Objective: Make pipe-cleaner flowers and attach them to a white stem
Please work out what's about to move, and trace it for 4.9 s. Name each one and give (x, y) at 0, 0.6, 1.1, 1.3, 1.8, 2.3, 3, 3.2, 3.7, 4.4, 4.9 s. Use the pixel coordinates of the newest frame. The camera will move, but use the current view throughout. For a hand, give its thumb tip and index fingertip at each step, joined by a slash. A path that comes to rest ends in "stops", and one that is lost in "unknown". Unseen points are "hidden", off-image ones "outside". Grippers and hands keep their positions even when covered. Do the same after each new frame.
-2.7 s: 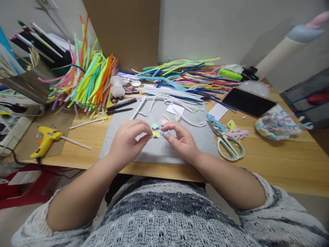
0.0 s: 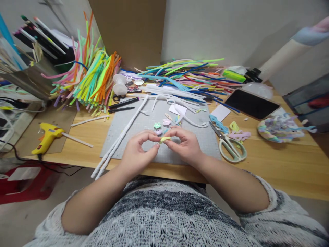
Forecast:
yellow pipe-cleaner flower: (164, 139) (160, 137) (163, 137) (164, 136) (161, 131) (165, 133) (167, 133) (166, 134) (162, 133) (152, 120) (153, 119)
left hand: (159, 144)/(161, 142) (158, 140)/(155, 142) (159, 139)/(157, 142) (160, 139)/(157, 142) (157, 137)/(154, 141) (162, 140)/(159, 143) (159, 139)/(159, 136) (160, 139)/(161, 137) (156, 136)/(157, 138) (149, 123)/(148, 124) (142, 121)/(142, 119)
right hand: (164, 141)/(164, 140) (162, 136)/(163, 137) (162, 138)/(162, 140) (162, 138)/(163, 140) (170, 127)/(164, 132) (166, 132)/(166, 135) (164, 132)/(168, 137) (163, 134)/(167, 138) (165, 131)/(166, 135) (178, 117)/(178, 118) (174, 125)/(172, 125)

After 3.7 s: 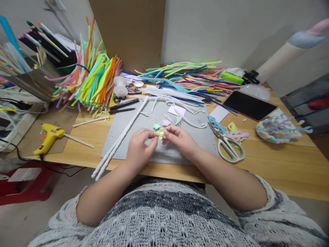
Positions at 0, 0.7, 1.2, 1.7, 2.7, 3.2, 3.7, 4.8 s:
yellow pipe-cleaner flower: (161, 134) (152, 121) stops
blue pipe-cleaner flower: hidden (167, 134) (167, 134) (167, 134) (167, 134) (175, 130) (174, 121) (169, 126)
long white wrapped stem: (122, 137) (122, 137) (122, 137) (122, 137) (125, 117) (127, 125) (143, 137) (145, 142)
left hand: (155, 137)/(156, 139) (148, 124)/(148, 125) (142, 122)/(141, 120) (130, 121)/(129, 121) (138, 110)/(135, 111) (139, 114)/(138, 113) (162, 124)/(158, 124) (166, 133)/(161, 132)
right hand: (164, 131)/(165, 135) (176, 118)/(177, 119) (173, 125)/(171, 125) (169, 129)/(166, 124) (167, 136)/(165, 130) (172, 133)/(175, 130) (170, 123)/(176, 121) (165, 128)/(168, 123)

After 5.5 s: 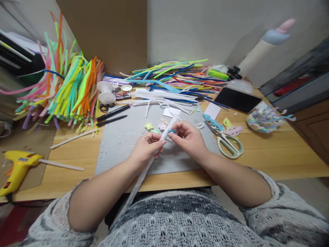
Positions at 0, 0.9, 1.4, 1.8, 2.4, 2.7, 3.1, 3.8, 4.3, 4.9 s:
blue pipe-cleaner flower: (172, 132) (167, 133) (163, 127) (161, 125) (161, 125) (165, 129) (167, 132) stops
long white wrapped stem: (151, 161) (150, 165) (149, 160) (148, 158) (147, 159) (146, 164) (145, 171) (150, 166) stops
left hand: (169, 142)/(162, 141) (169, 142)/(162, 142) (165, 138)/(159, 139) (164, 136)/(158, 137) (163, 136)/(157, 137) (165, 139)/(158, 139) (167, 141)/(161, 142) (169, 145)/(164, 141) (170, 145)/(167, 141) (169, 144)/(166, 143)
right hand: (168, 135)/(170, 132) (170, 134)/(167, 129) (174, 130)/(173, 131) (164, 141)/(163, 140) (166, 146)/(163, 147) (177, 131)/(175, 138) (170, 134)/(168, 125) (170, 134)/(170, 132) stops

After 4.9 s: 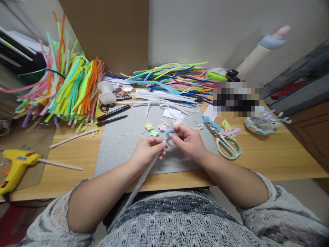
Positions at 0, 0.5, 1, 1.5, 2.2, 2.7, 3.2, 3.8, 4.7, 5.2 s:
blue pipe-cleaner flower: (169, 132) (170, 133) (165, 129) (162, 126) (176, 141) (192, 157) (178, 131) (178, 124) (172, 121) (164, 118)
long white wrapped stem: (151, 164) (151, 165) (149, 163) (147, 161) (164, 163) (182, 165) (159, 173) (172, 140) (167, 133) (153, 155)
left hand: (169, 144)/(166, 144) (170, 144)/(166, 145) (166, 140)/(161, 141) (163, 137)/(160, 138) (177, 157)/(175, 160) (187, 173)/(181, 173) (180, 149)/(173, 152) (177, 143)/(170, 141) (172, 138)/(166, 135) (168, 135)/(161, 132)
right hand: (169, 136)/(170, 134) (170, 136)/(171, 134) (183, 128)/(181, 124) (169, 140)/(166, 142) (165, 150)/(174, 148) (181, 158)/(180, 151) (178, 150)/(183, 154) (178, 145)/(182, 151) (169, 150)/(164, 143) (169, 137)/(165, 134)

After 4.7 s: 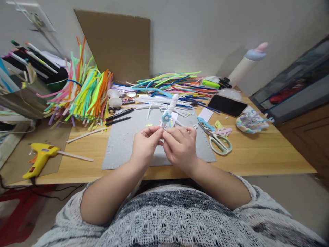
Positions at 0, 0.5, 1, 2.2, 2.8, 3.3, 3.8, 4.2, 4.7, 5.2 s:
blue pipe-cleaner flower: (167, 117) (161, 115) (164, 119) (141, 112) (143, 113) (153, 118) (154, 119) (156, 120) (158, 123) (157, 123)
long white wrapped stem: (163, 127) (152, 145) (159, 129) (135, 144) (138, 143) (141, 147) (142, 148) stops
thin white pipe cleaner: (185, 126) (185, 126) (185, 126) (163, 108) (163, 107) (152, 131) (156, 129) (157, 129) (158, 131) (182, 111)
left hand: (166, 130)/(162, 129) (163, 128)/(159, 127) (165, 130)/(155, 128) (145, 121)/(141, 122) (147, 122)/(144, 123) (154, 127)/(151, 128) (155, 130)/(156, 129) (155, 130)/(157, 130) (156, 133)/(158, 134) (156, 133)/(157, 136)
right hand: (165, 141)/(160, 136) (165, 131)/(162, 129) (160, 129)/(165, 133) (165, 111)/(163, 107) (165, 107)/(165, 108) (155, 133)/(155, 135) (160, 129)/(159, 133) (159, 129)/(157, 134) (163, 132)/(160, 135) (164, 132)/(161, 134)

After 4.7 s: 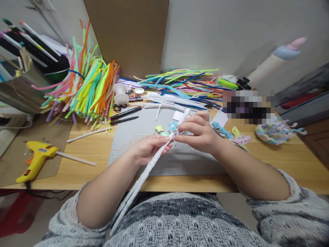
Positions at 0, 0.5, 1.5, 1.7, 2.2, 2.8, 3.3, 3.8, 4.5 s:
blue pipe-cleaner flower: (173, 128) (173, 127) (181, 132) (189, 138) (217, 142) (262, 216) (231, 148) (213, 148) (222, 153)
long white wrapped stem: (155, 159) (155, 159) (172, 142) (177, 148) (194, 148) (226, 197) (205, 161) (192, 151) (198, 162)
thin white pipe cleaner: (173, 137) (207, 116) (251, 197) (184, 152) (196, 165) (230, 185) (277, 237) (196, 168) (255, 208)
left hand: (170, 139)/(172, 140) (171, 140)/(172, 142) (176, 143)/(170, 146) (181, 150)/(175, 152) (191, 155)/(189, 155) (223, 202)/(221, 197) (215, 177)/(209, 169) (189, 153)/(190, 152) (200, 169)/(197, 168)
right hand: (179, 138)/(174, 142) (181, 140)/(177, 141) (188, 150)/(191, 153) (207, 163)/(209, 166) (210, 185)/(196, 173) (239, 178)/(230, 177) (216, 172)/(207, 164) (211, 181)/(205, 179) (201, 171)/(195, 163)

